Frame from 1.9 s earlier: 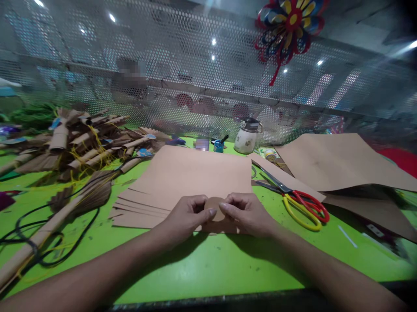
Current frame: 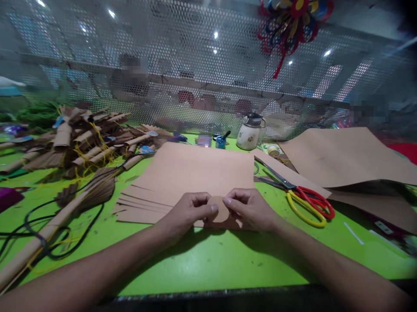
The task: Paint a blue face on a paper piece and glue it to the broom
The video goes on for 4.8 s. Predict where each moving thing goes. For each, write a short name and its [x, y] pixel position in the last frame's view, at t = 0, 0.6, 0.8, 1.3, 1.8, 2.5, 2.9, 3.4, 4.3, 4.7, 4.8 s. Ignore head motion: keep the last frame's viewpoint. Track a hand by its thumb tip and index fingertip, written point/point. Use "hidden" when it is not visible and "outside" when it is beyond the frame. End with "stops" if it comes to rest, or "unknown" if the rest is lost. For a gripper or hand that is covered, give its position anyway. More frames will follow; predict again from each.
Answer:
small round brown paper piece: [219, 209] [219, 212] [220, 212] [221, 213] [222, 214] [222, 217] [221, 217] stops
left hand: [221, 209]/[216, 215] [224, 211]/[219, 218] [221, 206]/[215, 219] [219, 211]/[210, 218] [223, 214]/[216, 219] [221, 217]/[211, 222] [218, 216]/[214, 219] [215, 205]/[209, 218] [219, 213]/[212, 218] stops

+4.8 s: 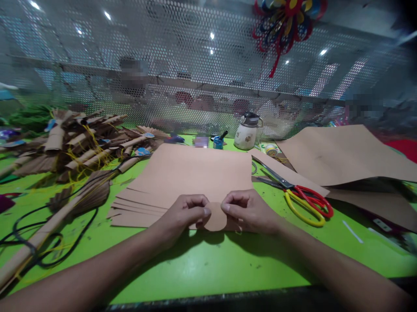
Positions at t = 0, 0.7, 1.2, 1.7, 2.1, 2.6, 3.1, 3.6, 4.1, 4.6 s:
small round brown paper piece: [216, 217] [214, 213] [206, 205] [211, 195] hidden hidden hidden hidden hidden hidden
black pen with blue-painted tip: [223, 136] [223, 136] [223, 136] [223, 136] [223, 136] [223, 136] [220, 131] [226, 126] [259, 135] [258, 193]
left hand: [213, 215]/[209, 220] [214, 205]/[206, 217] [216, 203]/[206, 212] [212, 194]/[210, 192] [222, 227]/[219, 219] [221, 228]/[220, 216] [218, 232]/[220, 209] [221, 236]/[221, 211] [221, 227]/[222, 216] [214, 221]/[217, 217]
right hand: [219, 208]/[224, 215] [219, 208]/[224, 214] [222, 195]/[224, 202] [218, 194]/[216, 183] [224, 191]/[220, 185] unknown

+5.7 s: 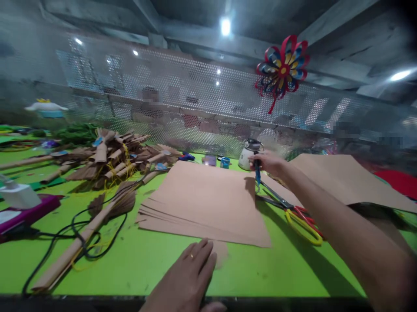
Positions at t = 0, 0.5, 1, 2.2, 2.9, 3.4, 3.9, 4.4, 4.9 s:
small round brown paper piece: [218, 253] [225, 258] [232, 262] stops
black pen with blue-painted tip: [257, 173] hidden hidden [269, 242] [282, 255] [273, 261] [272, 263] [271, 267] [270, 268]
small jar of blue paint: [225, 163] [222, 163] [229, 176] [228, 209] stops
right hand: [247, 155]/[246, 159] [219, 159]/[222, 158] [228, 178]/[234, 171] [272, 239]/[270, 240] [271, 250]/[274, 253] [261, 258]/[263, 259] [265, 265]/[262, 259] [267, 267]/[261, 262] [265, 267]/[259, 262]

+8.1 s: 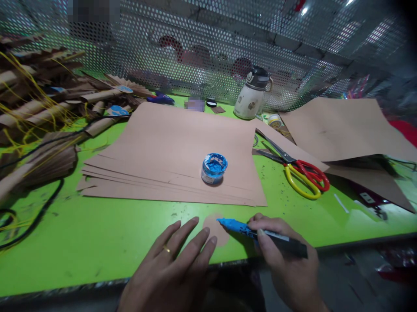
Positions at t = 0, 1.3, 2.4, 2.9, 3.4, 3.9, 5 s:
black pen with blue-painted tip: [262, 236] [264, 239] [263, 238] [264, 239] [266, 239] [285, 208] [229, 151]
right hand: [256, 232]/[251, 233] [257, 233]/[252, 236] [256, 232]/[251, 234] [256, 234]/[251, 235] [258, 233]/[254, 234] [291, 202]/[285, 204] [228, 147]/[229, 151]

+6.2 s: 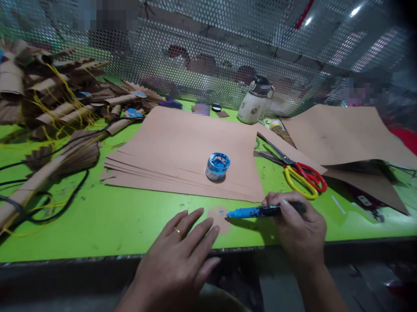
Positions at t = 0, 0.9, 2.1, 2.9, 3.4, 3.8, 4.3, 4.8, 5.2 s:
right hand: [278, 202]/[276, 207] [265, 207]/[264, 209] [266, 205]/[264, 208] [270, 205]/[266, 208] [269, 206]/[265, 209] [269, 208]/[266, 210] [269, 207]/[267, 211] [267, 207]/[265, 211] [271, 206]/[269, 210]

